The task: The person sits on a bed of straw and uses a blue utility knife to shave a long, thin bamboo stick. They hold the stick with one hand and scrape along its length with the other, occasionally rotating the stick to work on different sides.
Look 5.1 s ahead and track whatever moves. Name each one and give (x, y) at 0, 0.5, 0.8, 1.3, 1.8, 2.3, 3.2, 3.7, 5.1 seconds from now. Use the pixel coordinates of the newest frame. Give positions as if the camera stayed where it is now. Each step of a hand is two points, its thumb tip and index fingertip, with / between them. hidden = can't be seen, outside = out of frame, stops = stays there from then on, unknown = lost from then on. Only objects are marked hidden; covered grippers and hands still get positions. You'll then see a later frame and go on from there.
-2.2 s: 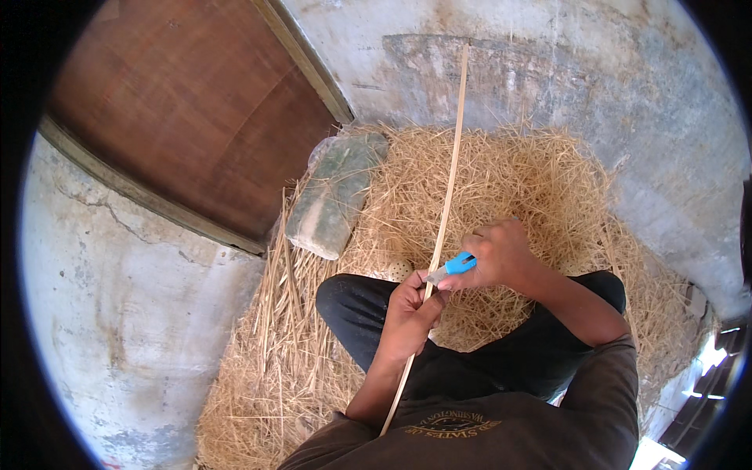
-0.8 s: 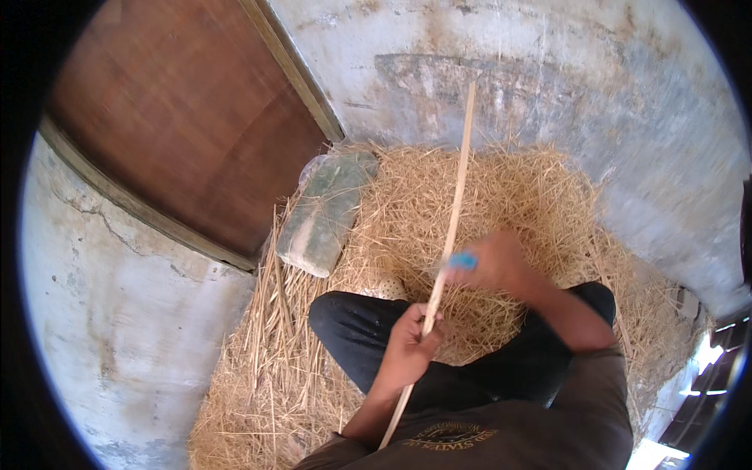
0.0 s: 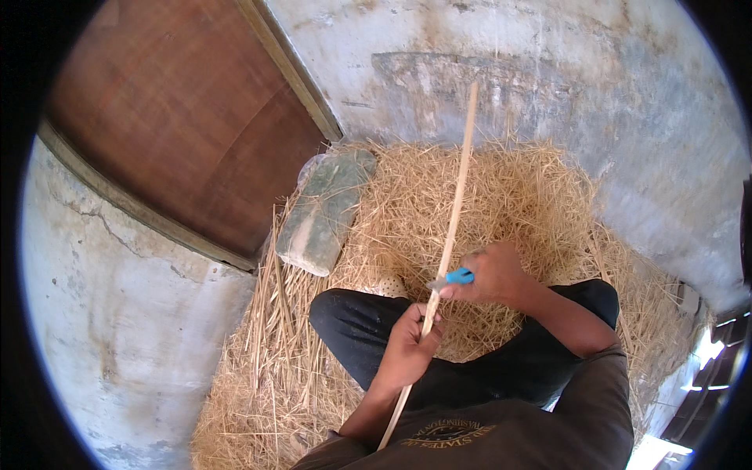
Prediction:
long thin bamboo stick: (444, 263) (453, 259) (475, 261) (490, 294) (462, 266) (481, 299) (444, 258) (448, 254) (502, 295)
blue utility knife: (457, 277) (474, 247) (517, 176) (582, 132) (511, 202) (542, 167) (463, 273) (467, 254) (599, 150)
left hand: (442, 324)/(439, 317) (448, 328)/(444, 321) (453, 355)/(450, 347) (440, 402)/(438, 391) (432, 365)/(432, 358) (434, 410)/(431, 398) (443, 312)/(439, 300) (444, 315)/(440, 302) (437, 417)/(436, 400)
right hand: (448, 284)/(479, 270) (459, 270)/(493, 246) (500, 184)/(530, 192) (567, 110)/(583, 140) (499, 206)/(520, 208) (532, 169)/(550, 169) (451, 289)/(485, 270) (455, 278)/(488, 247) (583, 133)/(594, 160)

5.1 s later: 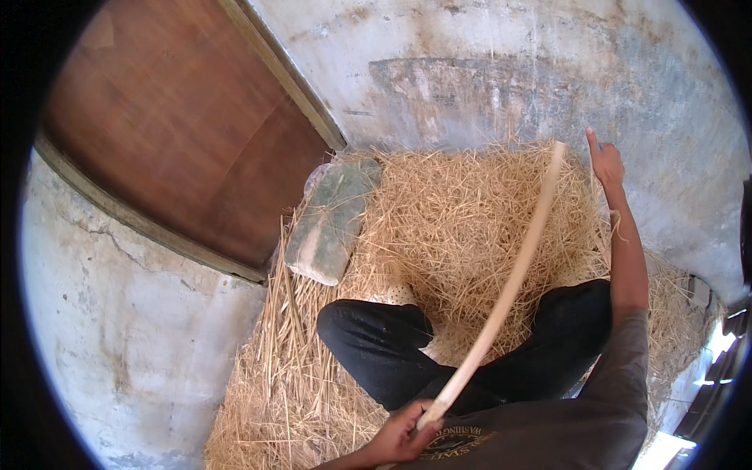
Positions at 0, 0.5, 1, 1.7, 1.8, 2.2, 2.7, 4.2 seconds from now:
long thin bamboo stick: (504, 303) (443, 275) (433, 274) (516, 305) (478, 292) (450, 277) (433, 279) (494, 311)
blue utility knife: (599, 148) (465, 290) (468, 240) (469, 264) (469, 267) (470, 283) (462, 256) (569, 144)
left hand: (440, 426)/(440, 408) (439, 335)/(432, 321) (432, 335)/(423, 318) (452, 407)/(447, 388) (444, 389)/(439, 374) (437, 334)/(450, 322) (423, 349)/(418, 326) (426, 425)/(431, 407)
right hand: (583, 132)/(595, 158) (454, 312)/(487, 288) (453, 256)/(484, 238) (584, 112)/(589, 143) (575, 137)/(586, 165) (457, 298)/(493, 283) (442, 281)/(482, 267) (553, 135)/(572, 157)

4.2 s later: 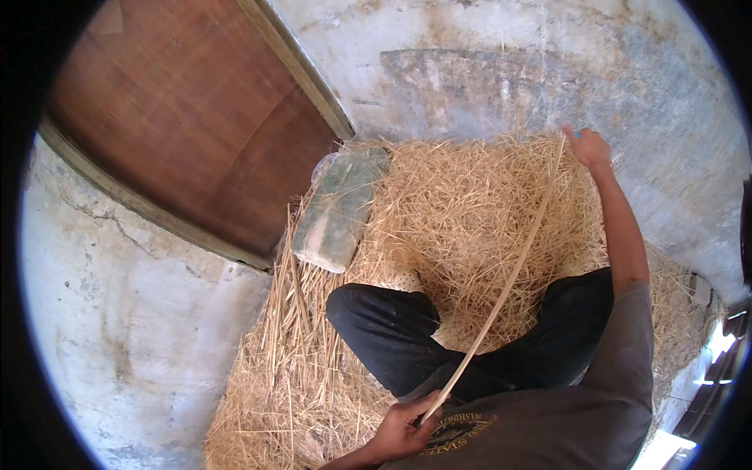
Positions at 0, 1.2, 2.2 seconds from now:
long thin bamboo stick: (505, 294) (459, 263) (452, 287)
blue utility knife: (576, 136) (484, 230) (573, 160)
left hand: (437, 409)/(443, 391) (443, 351)/(440, 337) (432, 360)/(447, 354)
right hand: (561, 128)/(579, 150) (469, 254)/(500, 235) (556, 148)/(574, 173)

